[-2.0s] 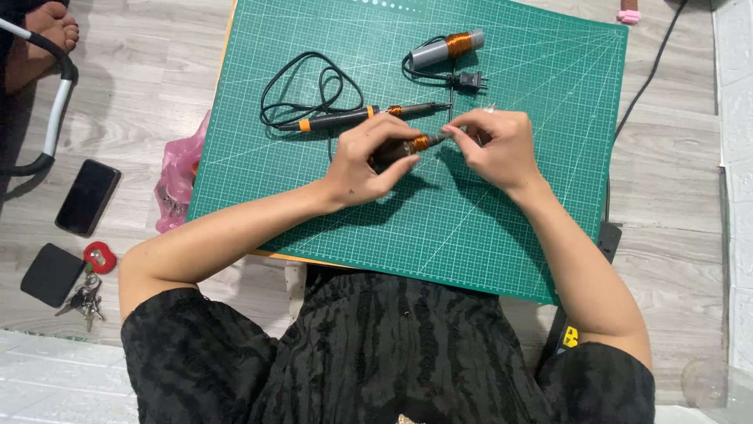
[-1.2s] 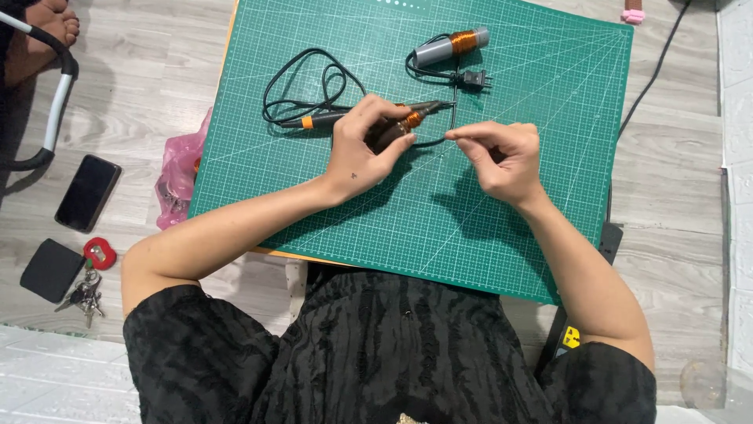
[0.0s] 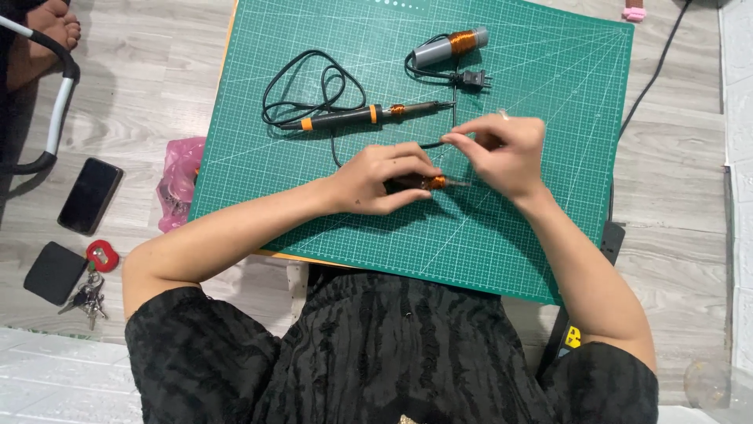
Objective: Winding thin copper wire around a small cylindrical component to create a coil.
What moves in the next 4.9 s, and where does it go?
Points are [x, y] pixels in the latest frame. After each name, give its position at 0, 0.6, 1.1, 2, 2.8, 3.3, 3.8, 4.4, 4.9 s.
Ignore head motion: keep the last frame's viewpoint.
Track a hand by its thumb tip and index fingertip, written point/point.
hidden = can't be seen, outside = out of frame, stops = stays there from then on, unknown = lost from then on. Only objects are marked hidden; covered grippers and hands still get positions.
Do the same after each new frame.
dark cylindrical component with copper coil and metal tip: [426, 183] [409, 138] [413, 141] [419, 164] [414, 156] [420, 165] [405, 136] [420, 166] [415, 156]
small bundle of thin copper wire: [488, 141] [483, 144] [478, 146] hidden [475, 151] [493, 130] hidden hidden [481, 119]
left hand: [429, 195]/[435, 176] [417, 146]/[425, 123] [419, 150]/[429, 129] [422, 174]/[433, 153] [423, 167]/[433, 146] [425, 175]/[437, 150] [416, 146]/[423, 120] [425, 176]/[438, 147] [421, 164]/[432, 140]
right hand: [448, 131]/[454, 130] [442, 151]/[444, 160] [447, 132]/[435, 132] [442, 145]/[457, 158] [442, 140]/[438, 144] [441, 150]/[455, 159] [441, 140]/[431, 146] [449, 138]/[453, 141] [439, 147]/[449, 153]

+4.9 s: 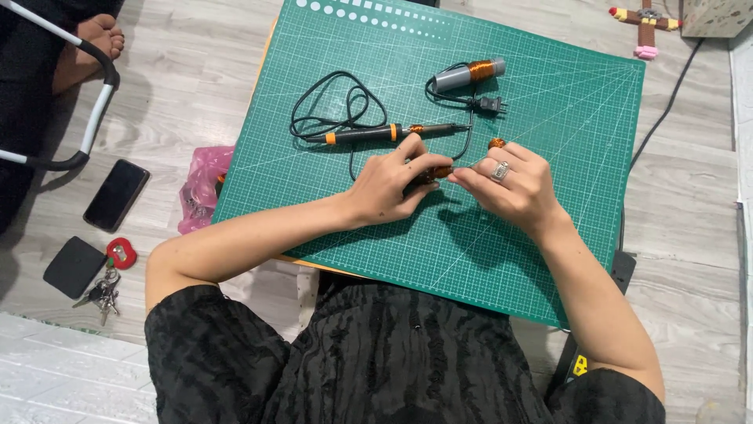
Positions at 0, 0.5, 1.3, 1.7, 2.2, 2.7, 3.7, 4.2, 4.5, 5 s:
dark cylindrical component with copper coil and metal tip: [431, 175] [428, 174] [435, 182] [430, 180] [420, 150] [431, 182] [433, 177] [423, 155] [432, 179] [428, 179]
small bundle of thin copper wire: [497, 144] [481, 172] [476, 194] [472, 196] [468, 200] [476, 189] hidden hidden [483, 163] [487, 167]
left hand: [436, 183]/[448, 161] [437, 184]/[453, 163] [438, 192]/[453, 169] [436, 184]/[455, 167] [430, 157]/[443, 134] [438, 192]/[456, 176] [438, 188]/[452, 167] [433, 164]/[441, 141] [439, 187]/[449, 170] [437, 188]/[449, 166]
right hand: [456, 167]/[465, 174] [460, 166]/[450, 166] [459, 165]/[467, 165] [450, 172]/[462, 175] [455, 163]/[452, 165] [461, 165]/[461, 163] [459, 165]/[469, 174] [461, 158]/[453, 164] [462, 154]/[463, 155] [459, 169]/[464, 175]

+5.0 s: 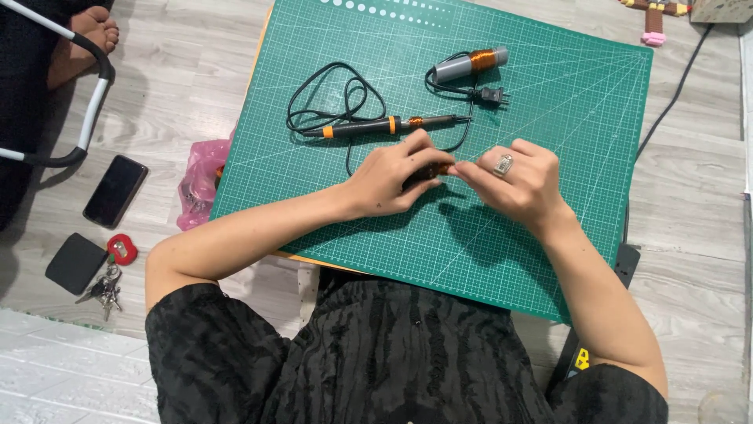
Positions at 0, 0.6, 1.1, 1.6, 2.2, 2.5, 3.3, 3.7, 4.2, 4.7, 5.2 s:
dark cylindrical component with copper coil and metal tip: [428, 172] [429, 165] [431, 176] [423, 151] [417, 138] [423, 152] [427, 157] [420, 143] [427, 157] [425, 158] [432, 176]
small bundle of thin copper wire: [489, 158] [494, 162] [490, 159] [485, 156] [489, 162] [491, 164] [485, 169] [482, 172] [497, 165] [492, 162] hidden
left hand: [438, 181]/[450, 158] [437, 176]/[457, 155] [438, 186]/[453, 164] [434, 160]/[445, 135] [430, 145]/[436, 123] [436, 161]/[445, 138] [433, 166]/[445, 145] [428, 153]/[436, 128] [435, 166]/[445, 147] [437, 168]/[445, 146] [437, 182]/[451, 167]
right hand: [460, 162]/[465, 168] [464, 151]/[457, 153] [460, 167]/[465, 167] [454, 156]/[459, 159] [451, 168]/[439, 166] [461, 156]/[449, 156] [457, 159]/[453, 159] [458, 157]/[447, 153] [471, 142]/[461, 140] [463, 160]/[451, 153] [461, 154]/[463, 153]

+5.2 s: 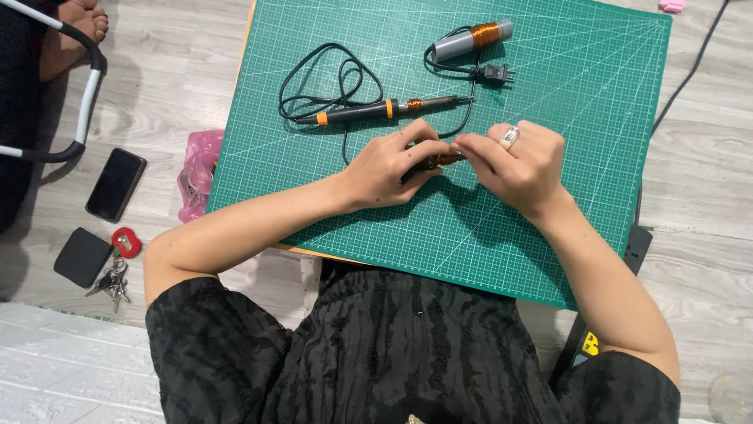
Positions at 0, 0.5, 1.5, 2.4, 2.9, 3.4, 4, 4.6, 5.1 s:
dark cylindrical component with copper coil and metal tip: [432, 161] [431, 154] [422, 138] [430, 154] [425, 141] [430, 154] [437, 158] [432, 143] [429, 135]
small bundle of thin copper wire: hidden hidden [487, 155] [488, 153] [488, 152] [492, 132] hidden hidden hidden
left hand: [437, 168]/[451, 152] [435, 162]/[447, 135] [434, 146]/[444, 121] [435, 163]/[452, 141] [435, 150]/[447, 125] [439, 164]/[452, 144] [440, 169]/[456, 130] [437, 151]/[451, 129] [437, 145]/[448, 123]
right hand: [461, 137]/[463, 136] [460, 137]/[463, 137] [462, 141]/[448, 146] [453, 152]/[462, 154] [459, 140]/[452, 146] [466, 130]/[461, 132] [462, 128]/[466, 132] [456, 138]/[458, 142] [455, 138]/[456, 142]

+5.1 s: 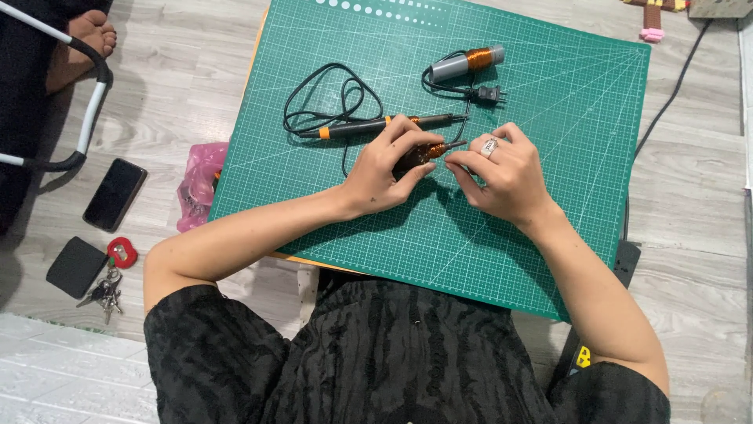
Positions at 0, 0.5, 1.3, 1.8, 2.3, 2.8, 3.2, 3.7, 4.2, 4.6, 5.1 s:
dark cylindrical component with copper coil and metal tip: [426, 152] [427, 156] [433, 174] [424, 151] [418, 148] [428, 174] [430, 174] [432, 177] [428, 165] [417, 143] [422, 150]
small bundle of thin copper wire: hidden [484, 164] hidden hidden [477, 163] [482, 155] hidden hidden hidden [476, 166] [446, 161]
left hand: [434, 161]/[444, 141] [435, 164]/[445, 144] [434, 184]/[451, 158] [434, 160]/[448, 138] [429, 159]/[441, 136] [435, 183]/[449, 166] [439, 184]/[451, 155] [437, 187]/[451, 157] [431, 175]/[448, 155] [425, 151]/[436, 127] [431, 160]/[444, 139]
right hand: [451, 155]/[451, 159] [460, 147]/[456, 155] [456, 149]/[469, 164] [459, 156]/[455, 163] [455, 159]/[450, 160] [459, 156]/[457, 156] [459, 146]/[463, 144] [458, 150]/[467, 157] [454, 163]/[463, 172] [451, 157]/[451, 163] [430, 182]/[443, 148]

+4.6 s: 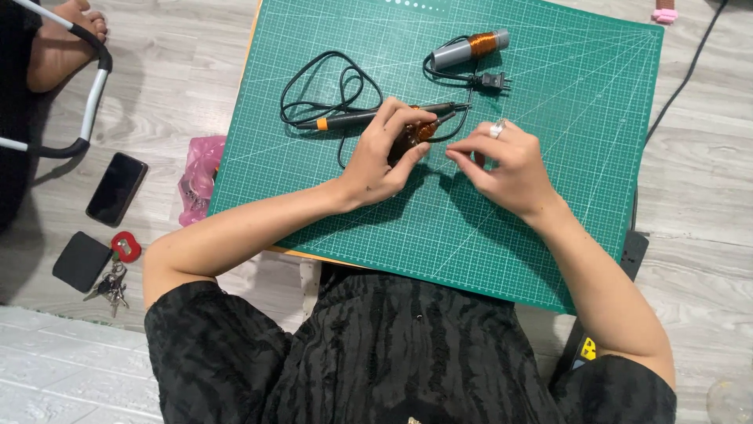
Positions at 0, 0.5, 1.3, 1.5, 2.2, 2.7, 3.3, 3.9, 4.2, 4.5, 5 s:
dark cylindrical component with copper coil and metal tip: [418, 133] [422, 140] [404, 120] [398, 125] [394, 142] [399, 148] [407, 162] [394, 148] [395, 145] [405, 157] [404, 158]
small bundle of thin copper wire: [479, 157] [448, 151] [467, 151] [468, 146] [470, 148] [450, 143] [480, 166] [486, 168] [484, 168] [485, 155] [487, 157]
left hand: [426, 141]/[437, 116] [432, 151]/[445, 129] [419, 124]/[427, 104] [419, 125]/[427, 119] [429, 142]/[426, 147] [433, 150]/[431, 150] [440, 161]/[444, 155] [427, 145]/[429, 147] [428, 146]/[427, 150] [435, 160]/[433, 162] [435, 156]/[433, 156]
right hand: [453, 147]/[453, 153] [431, 173]/[444, 137] [449, 154]/[442, 139] [449, 153]/[442, 131] [451, 149]/[449, 139] [449, 150]/[450, 143] [438, 157]/[443, 158] [446, 155]/[446, 132] [446, 155]/[441, 144] [454, 149]/[452, 144] [452, 148]/[447, 143]

